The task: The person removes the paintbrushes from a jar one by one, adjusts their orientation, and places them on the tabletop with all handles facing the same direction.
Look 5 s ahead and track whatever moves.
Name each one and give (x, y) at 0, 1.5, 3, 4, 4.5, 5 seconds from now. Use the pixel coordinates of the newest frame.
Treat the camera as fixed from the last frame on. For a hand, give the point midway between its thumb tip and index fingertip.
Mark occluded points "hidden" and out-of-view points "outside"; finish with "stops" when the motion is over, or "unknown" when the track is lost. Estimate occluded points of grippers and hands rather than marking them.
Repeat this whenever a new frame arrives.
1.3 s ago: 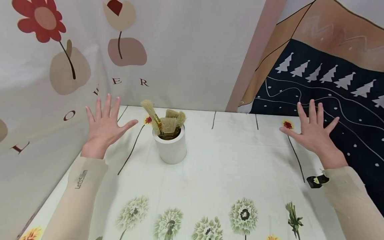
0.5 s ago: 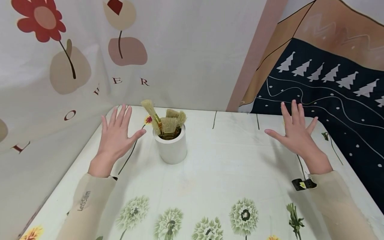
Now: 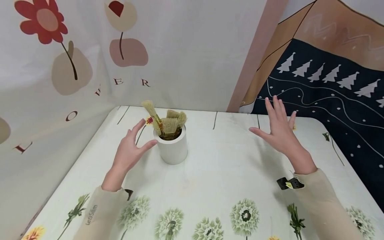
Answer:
orange-handled paintbrush: (155, 119) (159, 117) (177, 77) (225, 106) (223, 121) (220, 129)
left hand: (144, 129) (157, 131) (163, 126) stops
right hand: (253, 113) (150, 100) (175, 61) (225, 90) (222, 105) (219, 113)

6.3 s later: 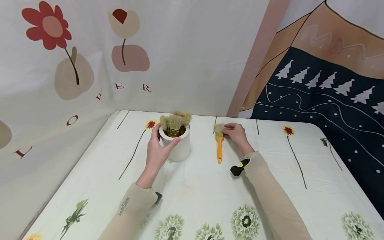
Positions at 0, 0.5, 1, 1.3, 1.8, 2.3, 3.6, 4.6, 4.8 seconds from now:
right hand: (218, 127) (221, 127) (221, 126) (220, 125) (216, 125) (208, 125) (187, 120) (183, 119) (183, 119)

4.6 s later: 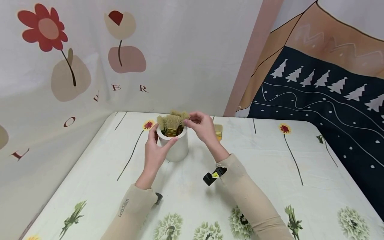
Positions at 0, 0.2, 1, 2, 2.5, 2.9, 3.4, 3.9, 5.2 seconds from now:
narrow orange-handled paintbrush: (183, 121) (183, 121) (184, 118) (208, 101) (221, 112) (229, 130) (229, 142) stops
right hand: (180, 119) (180, 119) (185, 111) (217, 88) (226, 95) (228, 111) (227, 128) (227, 131) (212, 123)

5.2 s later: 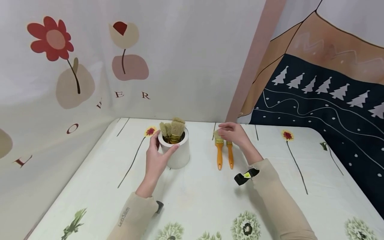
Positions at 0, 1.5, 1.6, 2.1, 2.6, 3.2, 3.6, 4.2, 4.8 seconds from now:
wide orange-handled paintbrush: (176, 133) (177, 132) (179, 128) (181, 127) (178, 132) (176, 134) (176, 134) (174, 134) (204, 110)
left hand: (162, 137) (162, 136) (163, 136) (163, 137) (160, 132) (160, 132) (162, 129) (162, 131) (164, 136)
right hand: (214, 129) (173, 126) (175, 122) (177, 120) (173, 124) (171, 126) (171, 127) (170, 125) (207, 95)

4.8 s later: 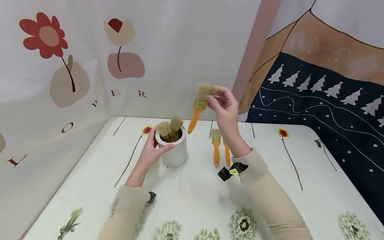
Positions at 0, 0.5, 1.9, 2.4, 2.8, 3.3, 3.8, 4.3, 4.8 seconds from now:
wide orange-handled paintbrush: (200, 107) (229, 121) (236, 144) stops
wide orange-handled paintbrush: (174, 130) (174, 130) (174, 130) (174, 130) (174, 130) (173, 132) (184, 118) (221, 107) (246, 129)
right hand: (204, 93) (231, 106) (232, 134) (224, 123) (198, 117) (172, 126) (185, 108) (225, 96) (247, 114)

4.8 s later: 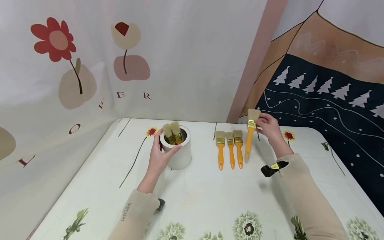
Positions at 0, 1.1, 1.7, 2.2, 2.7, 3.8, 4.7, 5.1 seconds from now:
wide orange-handled paintbrush: (251, 131) (249, 147) stops
right hand: (252, 116) (247, 137) (247, 134) (243, 125) (230, 119) (190, 121) (165, 128) (160, 132)

